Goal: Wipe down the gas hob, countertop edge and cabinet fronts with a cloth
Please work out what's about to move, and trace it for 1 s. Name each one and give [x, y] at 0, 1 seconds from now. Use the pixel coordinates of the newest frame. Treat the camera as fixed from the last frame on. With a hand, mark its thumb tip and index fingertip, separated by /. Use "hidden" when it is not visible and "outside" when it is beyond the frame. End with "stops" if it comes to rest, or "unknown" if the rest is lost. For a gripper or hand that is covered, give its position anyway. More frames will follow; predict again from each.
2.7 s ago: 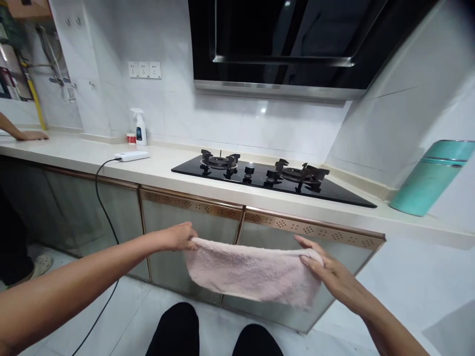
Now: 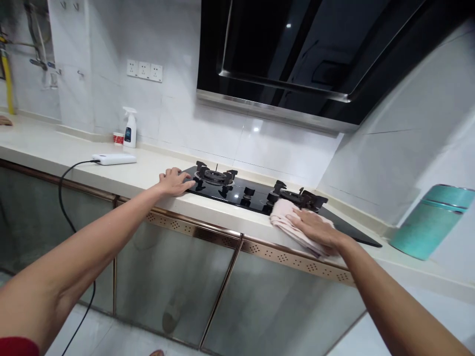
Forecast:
pink cloth: [297, 225] [204, 203]
right hand: [289, 216]/[293, 209] [197, 229]/[194, 193]

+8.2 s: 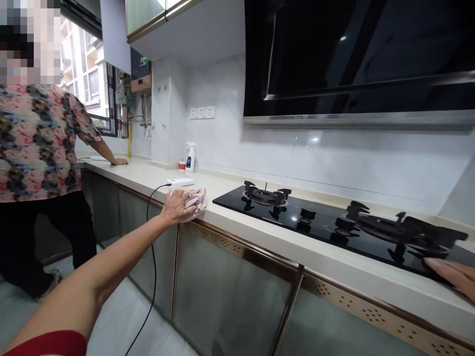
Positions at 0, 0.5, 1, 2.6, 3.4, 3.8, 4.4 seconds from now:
pink cloth: [191, 204] [288, 234] [414, 284] outside [301, 247] outside outside
left hand: [195, 208]/[193, 197] [305, 257]/[291, 230] [458, 325]/[435, 261] [270, 210]/[260, 206] [264, 207]/[260, 206] stops

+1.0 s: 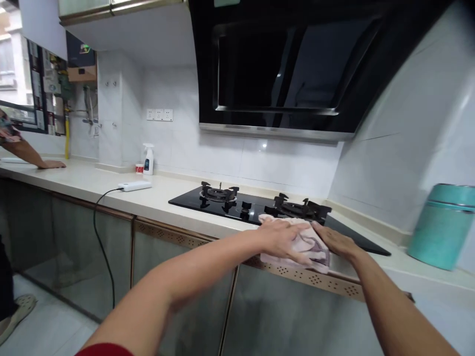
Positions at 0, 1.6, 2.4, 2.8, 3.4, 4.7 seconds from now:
pink cloth: [298, 243] [375, 262] [239, 233] [415, 276] [351, 258] hidden
left hand: [312, 261]/[309, 227] [220, 207]/[213, 205] [215, 204]/[213, 204] [216, 203]/[214, 203] [217, 204]/[214, 203] [212, 205]/[214, 206]

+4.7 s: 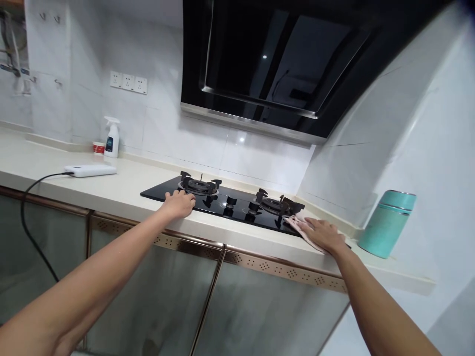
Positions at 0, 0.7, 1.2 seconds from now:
pink cloth: hidden [250, 223] [208, 208]

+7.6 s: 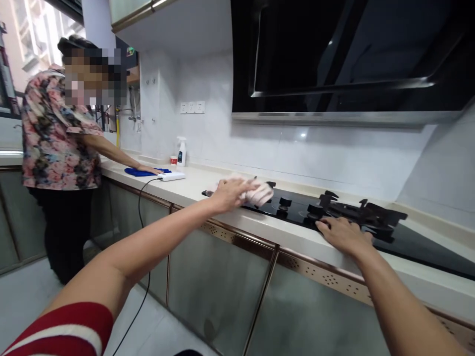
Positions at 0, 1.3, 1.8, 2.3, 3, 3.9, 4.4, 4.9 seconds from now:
pink cloth: [246, 192] [245, 208] [235, 207] [441, 267] outside [365, 253] [320, 244] [354, 280]
left hand: [246, 201]/[256, 189] [221, 190]/[218, 186] [212, 182]/[212, 188] [220, 182]/[211, 187] [223, 187]/[215, 186] stops
right hand: [318, 222]/[320, 222] [130, 206]/[137, 208] [223, 207]/[230, 200] [428, 256]/[442, 261] [438, 245]/[444, 250] unknown

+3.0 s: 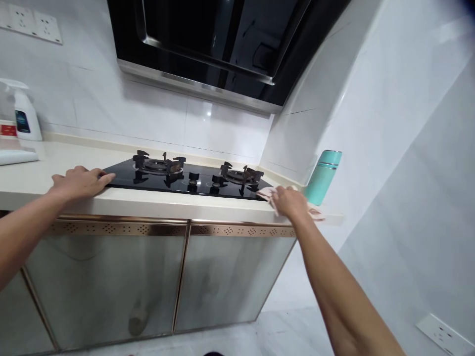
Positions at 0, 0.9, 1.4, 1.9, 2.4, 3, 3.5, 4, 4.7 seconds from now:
pink cloth: [286, 203] [246, 208] [221, 210] [241, 231] [288, 196] [272, 195] [172, 194] [172, 197] [328, 219]
left hand: [115, 173]/[102, 173] [114, 173]/[102, 173] [117, 175]/[105, 175] [115, 176]/[106, 176] [116, 176]/[106, 176] [117, 179]/[110, 177] [111, 177]/[107, 178] [105, 176]/[104, 179] [111, 176]/[105, 176]

